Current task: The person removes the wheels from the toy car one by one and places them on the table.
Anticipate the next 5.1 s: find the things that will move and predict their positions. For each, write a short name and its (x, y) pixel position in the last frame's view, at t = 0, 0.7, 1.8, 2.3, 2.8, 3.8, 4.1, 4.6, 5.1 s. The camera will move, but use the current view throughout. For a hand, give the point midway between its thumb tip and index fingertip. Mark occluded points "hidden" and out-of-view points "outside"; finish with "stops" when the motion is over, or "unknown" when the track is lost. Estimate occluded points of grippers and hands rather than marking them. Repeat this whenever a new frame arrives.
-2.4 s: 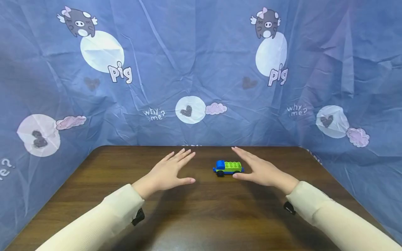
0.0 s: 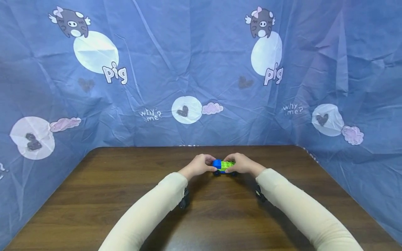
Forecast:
blue and green toy car: (224, 166) (223, 166) (223, 166) (222, 164) (219, 163) (213, 158) (211, 157) (208, 154) (206, 158)
small black toy wheel: (217, 173) (216, 173) (215, 173) (214, 170) (208, 166) (202, 156) (200, 154) (197, 150) (196, 154)
small black toy wheel: hidden hidden hidden (230, 172) (226, 171) (216, 169) (214, 168) (211, 166) (208, 171)
left hand: (214, 163) (212, 163) (213, 163) (212, 161) (208, 156) (204, 145) (200, 143) (193, 148) (196, 156)
right hand: (222, 164) (222, 165) (221, 166) (219, 165) (214, 160) (207, 157) (205, 154) (202, 154) (201, 157)

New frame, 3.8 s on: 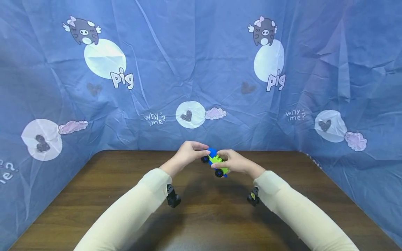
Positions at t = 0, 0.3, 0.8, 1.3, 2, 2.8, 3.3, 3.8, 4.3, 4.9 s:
small black toy wheel: (205, 159) (204, 157) (201, 153) (200, 157) (201, 160) (203, 158) (203, 156) (202, 155) (199, 154) (196, 162)
small black toy wheel: (219, 172) (218, 172) (214, 170) (212, 174) (213, 178) (213, 177) (214, 178) (216, 174) (218, 173) (220, 171)
left hand: (207, 149) (203, 146) (197, 151) (199, 159) (200, 163) (202, 161) (203, 161) (202, 158) (199, 157) (193, 161)
right hand: (210, 161) (208, 158) (205, 157) (204, 160) (203, 166) (204, 163) (205, 165) (207, 161) (210, 161) (214, 158)

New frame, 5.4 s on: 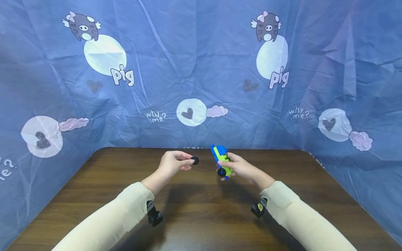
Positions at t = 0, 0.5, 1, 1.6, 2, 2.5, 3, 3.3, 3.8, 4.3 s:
blue and green toy car: (222, 160) (221, 164) (223, 164) (222, 166) (219, 167) (217, 168) (219, 167) (218, 165) (222, 162) (224, 161)
small black toy wheel: (195, 160) (190, 161) (185, 163) (182, 167) (179, 171) stops
small black toy wheel: (221, 172) (224, 176) (223, 176) (221, 178) (219, 179) (216, 180) (217, 179) (218, 177) (219, 173) (220, 171)
left hand: (192, 158) (187, 158) (182, 160) (179, 164) (177, 168) (176, 169) (174, 168) (170, 165) (186, 173) (200, 177)
right hand: (216, 159) (217, 161) (217, 164) (216, 165) (213, 166) (211, 167) (212, 165) (213, 164) (216, 161) (216, 160)

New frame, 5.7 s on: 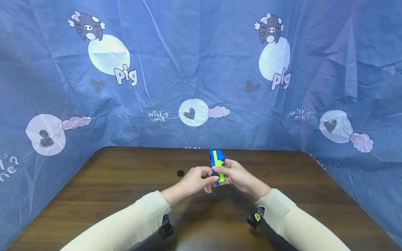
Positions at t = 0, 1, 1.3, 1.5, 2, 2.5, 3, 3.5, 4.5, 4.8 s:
blue and green toy car: (219, 165) (218, 165) (220, 165) (222, 164) (225, 166) (227, 169) (227, 170) (223, 173) stops
small black toy wheel: (215, 176) (215, 176) (217, 176) (216, 173) (208, 169) (195, 162) (186, 158) (178, 160) (169, 167) (168, 172)
left hand: (214, 178) (214, 176) (215, 176) (213, 173) (205, 168) (194, 161) (185, 159) (176, 160) (167, 166) (166, 169)
right hand: (211, 165) (211, 164) (213, 163) (214, 161) (218, 162) (220, 165) (221, 167) stops

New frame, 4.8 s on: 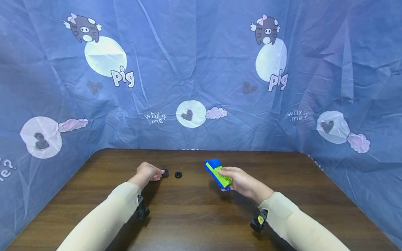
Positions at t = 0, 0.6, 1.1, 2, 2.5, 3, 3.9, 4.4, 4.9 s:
blue and green toy car: (219, 174) (216, 176) (217, 175) (212, 173) (210, 175) (210, 173) (208, 169) stops
left hand: (163, 170) (162, 171) (164, 172) (195, 163) (200, 164) (199, 163) (197, 160) (197, 162) (194, 165)
right hand: (216, 169) (213, 172) (215, 171) (210, 170) (207, 171) (209, 170) (215, 167) (214, 166) (215, 163)

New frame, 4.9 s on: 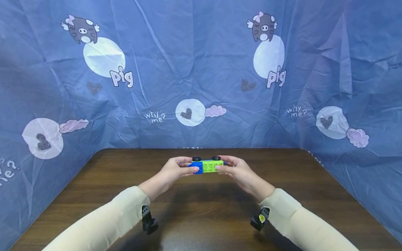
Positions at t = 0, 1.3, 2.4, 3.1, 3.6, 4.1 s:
blue and green toy car: (208, 167) (212, 165) (213, 170) (217, 175) (216, 178) (216, 179)
small black toy wheel: (216, 158) (221, 154) (219, 158) (220, 164) (216, 168) (214, 168)
left hand: (194, 163) (204, 170) (206, 176) (212, 165) (212, 169) (212, 170)
right hand: (215, 161) (210, 160) (209, 163) (211, 169) (209, 174) (209, 175)

